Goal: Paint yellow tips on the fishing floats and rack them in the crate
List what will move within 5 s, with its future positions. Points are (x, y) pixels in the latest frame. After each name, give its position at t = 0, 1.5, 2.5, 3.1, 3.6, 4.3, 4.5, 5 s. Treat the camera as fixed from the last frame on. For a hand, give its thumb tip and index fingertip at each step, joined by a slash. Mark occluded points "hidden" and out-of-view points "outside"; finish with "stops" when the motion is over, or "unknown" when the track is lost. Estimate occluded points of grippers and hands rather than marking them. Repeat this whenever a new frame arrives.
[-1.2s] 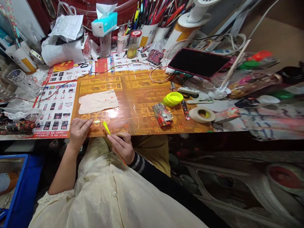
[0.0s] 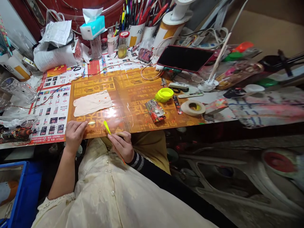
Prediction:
yellow-tipped fishing float: (108, 129) (111, 128) (113, 126) (117, 127) (121, 124) (120, 124) (121, 124) (125, 125)
right hand: (112, 141)/(108, 135) (115, 141)/(111, 135) (118, 139)/(113, 133) (121, 140)/(119, 134) (124, 138)/(122, 131) (124, 138)/(121, 130) (125, 137)/(122, 130) (128, 139)/(125, 133)

